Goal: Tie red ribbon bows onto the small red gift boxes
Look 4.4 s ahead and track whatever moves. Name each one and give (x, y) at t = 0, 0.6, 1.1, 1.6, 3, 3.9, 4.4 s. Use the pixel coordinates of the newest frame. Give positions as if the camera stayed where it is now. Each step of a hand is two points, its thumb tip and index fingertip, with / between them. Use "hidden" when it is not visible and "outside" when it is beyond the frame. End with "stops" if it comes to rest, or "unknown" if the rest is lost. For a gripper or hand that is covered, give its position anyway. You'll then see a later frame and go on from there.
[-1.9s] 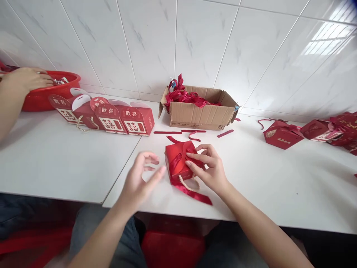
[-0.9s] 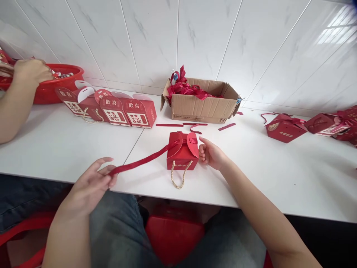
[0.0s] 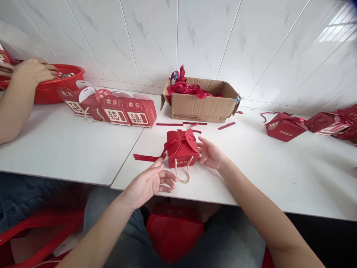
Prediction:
small red gift box with gold rope handle: (182, 150) (182, 150) (183, 151) (182, 152) (179, 139) (186, 138) (185, 137)
red satin ribbon: (175, 142) (177, 139) (181, 136) (177, 134) (193, 100) (194, 86) (194, 84)
left hand: (166, 166)/(169, 166) (169, 167)/(169, 151) (162, 142)/(167, 132) (161, 106)/(163, 93) (198, 55)/(189, 59) (215, 60)/(203, 66) (213, 60)/(203, 75)
right hand: (198, 137)/(192, 145) (199, 134)/(194, 141) (206, 133)/(198, 135) (209, 124)/(197, 119) (224, 62)/(222, 66) (199, 72)/(194, 83) (175, 102)/(191, 94)

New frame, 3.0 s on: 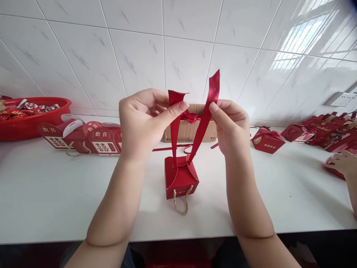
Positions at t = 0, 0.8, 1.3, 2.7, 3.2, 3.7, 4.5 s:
small red gift box with gold rope handle: (181, 178) (189, 178) (188, 178) (187, 176) (186, 174) (185, 171) (185, 144)
red satin ribbon: (190, 138) (191, 129) (191, 128) (194, 129) (192, 125) (189, 123) (185, 130)
left hand: (192, 105)/(184, 106) (207, 109)/(197, 114) (205, 111)/(198, 121) (182, 148)/(174, 149) (193, 109)/(193, 123) (187, 113)/(186, 119) (154, 122)/(152, 125)
right hand: (212, 106)/(211, 108) (194, 118)/(191, 128) (175, 145)/(189, 135) (195, 120)/(193, 125) (196, 119)/(188, 122) (199, 119)/(194, 125) (220, 129)/(219, 130)

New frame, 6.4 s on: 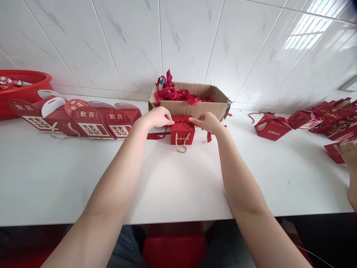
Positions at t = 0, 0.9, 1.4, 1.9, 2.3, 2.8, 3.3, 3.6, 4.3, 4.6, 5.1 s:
left hand: (175, 125)/(171, 125) (173, 124)/(171, 125) (174, 125)/(171, 126) (176, 131)/(172, 132) (171, 127)/(168, 127) (172, 124)/(172, 123) (176, 119)/(175, 119) (191, 108)/(189, 108) (192, 111)/(189, 109) (190, 113)/(187, 108) (187, 114)/(184, 108)
right hand: (189, 119)/(199, 124) (194, 117)/(194, 116) (205, 124)/(206, 127) (188, 115)/(187, 109) (189, 114)/(188, 108) (192, 114)/(192, 106) (189, 115)/(188, 107) (189, 117)/(187, 110) (186, 120)/(186, 120) (185, 122)/(185, 119) (186, 118)/(187, 119)

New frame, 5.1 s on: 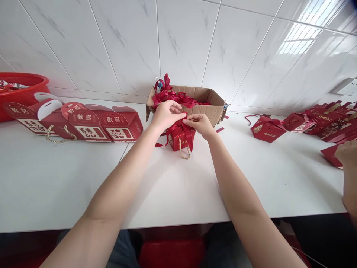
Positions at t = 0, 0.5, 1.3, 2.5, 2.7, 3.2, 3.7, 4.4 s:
left hand: (185, 117)/(181, 111) (177, 129)/(176, 130) (180, 128)/(179, 129) (180, 115)/(175, 111) (180, 121)/(174, 122) (174, 126)/(178, 124) (177, 125)/(179, 121) (178, 126)/(180, 120)
right hand: (183, 121)/(184, 122) (186, 123)/(190, 125) (186, 126)/(187, 128) (178, 124)/(182, 131) (179, 123)/(182, 131) (182, 122)/(187, 116) (181, 123)/(181, 126) (180, 130)/(183, 130)

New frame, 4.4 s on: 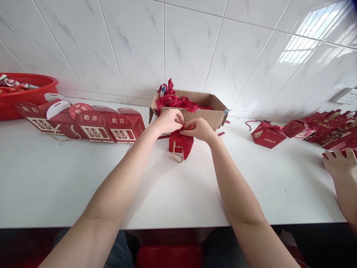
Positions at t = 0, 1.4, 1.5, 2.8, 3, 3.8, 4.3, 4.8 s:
left hand: (180, 129)/(182, 123) (184, 129)/(185, 123) (184, 128)/(186, 122) (180, 131)/(181, 133) (182, 131)/(183, 133) (180, 129)/(183, 130) (177, 129)/(181, 131) (177, 129)/(179, 130)
right hand: (181, 133)/(184, 133) (185, 129)/(187, 134) (185, 129)/(187, 135) (184, 127)/(183, 129) (184, 126)/(183, 128) (185, 126)/(184, 128) (188, 127)/(188, 131) (188, 129)/(185, 125)

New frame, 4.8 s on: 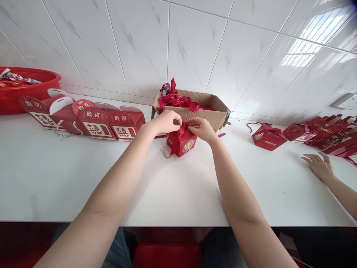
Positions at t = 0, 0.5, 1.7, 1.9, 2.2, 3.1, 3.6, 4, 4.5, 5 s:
right hand: (189, 129)/(186, 125) (193, 128)/(189, 128) (190, 127)/(180, 126) (191, 127)/(178, 125) (192, 129)/(177, 128) (193, 131)/(179, 134) (194, 132)/(179, 134) (194, 132)/(179, 134) (192, 130)/(179, 125) (195, 129)/(181, 128)

